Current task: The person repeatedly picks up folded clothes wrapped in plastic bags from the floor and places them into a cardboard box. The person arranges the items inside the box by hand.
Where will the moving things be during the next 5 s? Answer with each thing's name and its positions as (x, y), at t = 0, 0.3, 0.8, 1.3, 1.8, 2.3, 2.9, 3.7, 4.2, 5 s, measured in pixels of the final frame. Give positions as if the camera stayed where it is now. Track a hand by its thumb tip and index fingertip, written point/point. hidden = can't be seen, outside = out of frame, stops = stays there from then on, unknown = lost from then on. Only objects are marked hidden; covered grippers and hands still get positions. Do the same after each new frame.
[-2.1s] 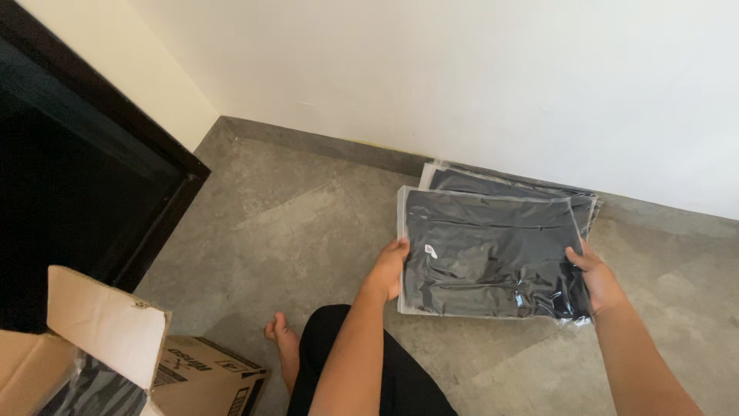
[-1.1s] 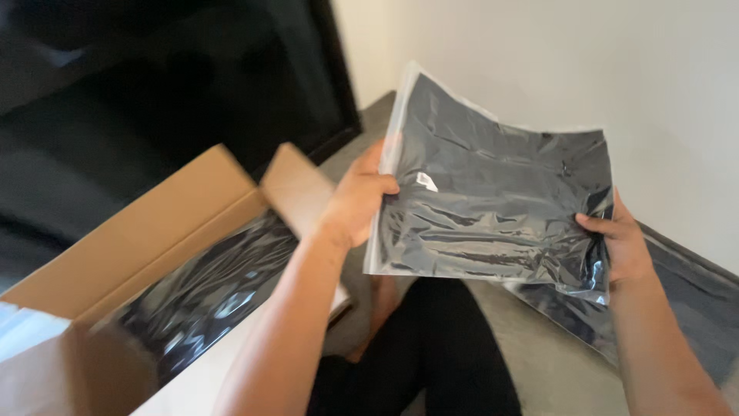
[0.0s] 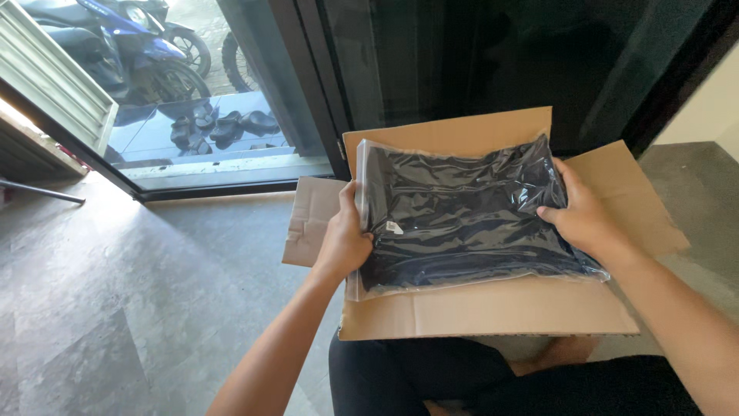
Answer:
black garment in clear plastic bag: (464, 220) (470, 229) (458, 228) (451, 240) (453, 238) (450, 232) (455, 233) (461, 233) (612, 227) (612, 227)
left hand: (363, 237)/(356, 185) (384, 223)/(375, 181) (387, 263)/(415, 220) (394, 279)/(414, 235) (393, 282)/(415, 232) (399, 280)/(414, 227) (415, 233)/(418, 220) (423, 246)/(431, 234) (712, 297)/outside outside
right hand: (541, 208)/(546, 159) (543, 194)/(545, 147) (508, 272)/(478, 234) (504, 292)/(466, 237) (499, 286)/(464, 232) (464, 270)/(438, 245) (516, 264)/(487, 232) (504, 243)/(493, 230) outside outside

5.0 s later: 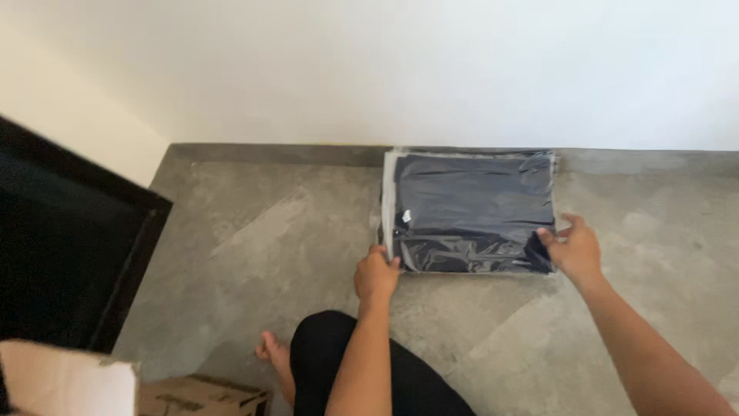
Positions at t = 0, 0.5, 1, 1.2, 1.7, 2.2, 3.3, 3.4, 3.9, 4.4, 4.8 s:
navy garment in clear plastic bag: (471, 213) (473, 214) (482, 229) (484, 230) (484, 237) (478, 238) (191, 333) (118, 397) outside outside outside
left hand: (396, 260)/(385, 254) (388, 256)/(388, 250) (396, 240)/(390, 245) (403, 254)/(402, 243) (401, 245)/(401, 243) (390, 238)/(388, 219) outside/(43, 331) outside outside outside outside
right hand: (540, 229)/(566, 217) (539, 226)/(544, 214) (548, 235)/(541, 217) (556, 227)/(544, 232) (550, 242)/(544, 220) (548, 225)/(541, 202) (341, 205)/(314, 174) (295, 223)/(264, 191) (51, 397)/outside outside (61, 415)/outside

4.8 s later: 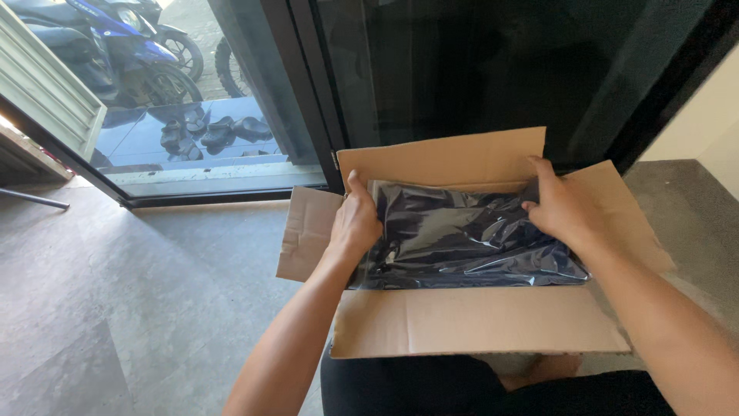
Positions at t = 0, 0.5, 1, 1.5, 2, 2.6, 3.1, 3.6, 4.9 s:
navy garment in clear plastic bag: (468, 235) (456, 239) (456, 236) (459, 244) (448, 246) (446, 252) (448, 246) (451, 243) (632, 253)
left hand: (373, 221)/(351, 172) (392, 260)/(388, 244) (389, 289)/(397, 287) (403, 268)/(416, 234) (385, 277)/(416, 236) (382, 279)/(413, 238) (384, 277)/(413, 234) (417, 247)/(413, 249) outside
right hand: (524, 207)/(534, 162) (499, 236)/(502, 224) (531, 270)/(515, 282) (509, 253)/(495, 245) (507, 277)/(469, 234) (508, 283)/(467, 237) (493, 277)/(457, 261) (490, 259)/(484, 247) outside

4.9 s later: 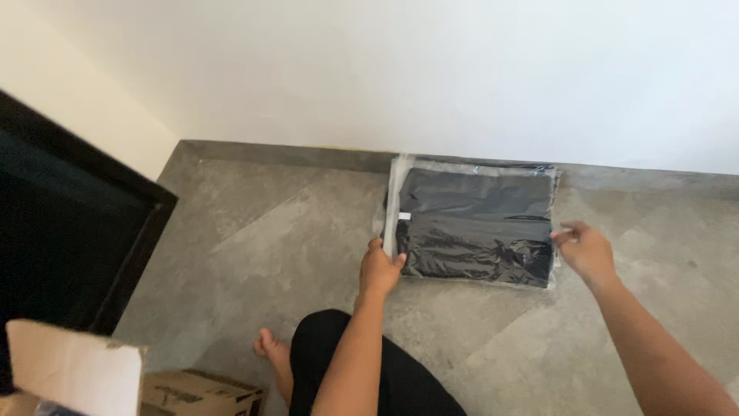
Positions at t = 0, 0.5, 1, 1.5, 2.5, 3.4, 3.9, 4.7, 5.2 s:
black garment in clear plastic bag: (473, 225) (474, 228) (470, 244) (472, 250) (393, 224) outside outside outside outside
left hand: (403, 254)/(378, 240) (397, 262)/(395, 258) (409, 232)/(396, 247) (384, 229)/(398, 237) (299, 254)/(286, 226) outside outside outside outside
right hand: (554, 232)/(562, 227) (554, 244)/(560, 235) (537, 236)/(536, 231) (529, 234)/(519, 242) (463, 200)/(456, 177) (91, 353)/(47, 317) (48, 400)/(31, 370) outside outside

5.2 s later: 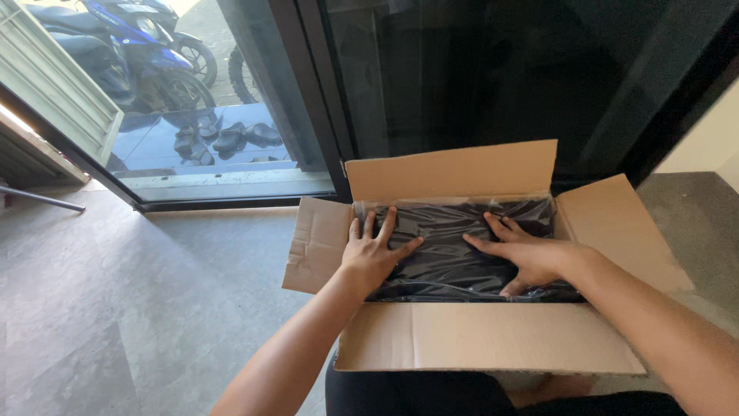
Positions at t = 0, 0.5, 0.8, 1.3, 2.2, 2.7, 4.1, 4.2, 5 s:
black garment in clear plastic bag: (453, 250) (451, 258) (452, 254) (453, 249) (448, 244) (460, 245) (537, 232) stops
left hand: (387, 272)/(418, 241) (392, 266)/(422, 249) (390, 265)/(421, 246) (389, 262)/(423, 244) (410, 268)/(417, 257) (428, 255)/(426, 245) outside outside outside
right hand: (504, 301)/(467, 238) (502, 310)/(463, 247) (502, 299)/(461, 246) (502, 297)/(454, 269) (502, 277)/(492, 262) (519, 278)/(505, 261) outside outside outside

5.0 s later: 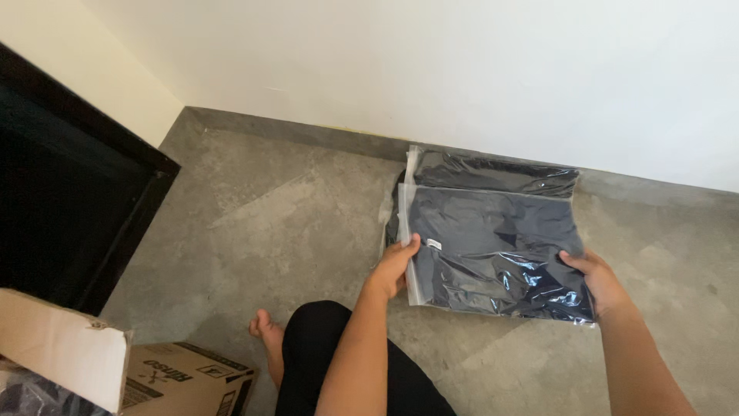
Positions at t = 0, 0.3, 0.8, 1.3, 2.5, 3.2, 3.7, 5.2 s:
navy garment in clear bag with white label: (497, 252) (491, 250) (487, 252) (476, 235) outside outside outside outside
left hand: (418, 232)/(425, 243) (407, 240)/(411, 238) (408, 232)/(415, 234) (383, 218)/(392, 212) outside outside outside outside
right hand: (558, 254)/(556, 247) (564, 249)/(558, 243) (541, 255)/(540, 254) (547, 228)/(540, 231) (99, 310)/(50, 269) (57, 402)/outside outside outside

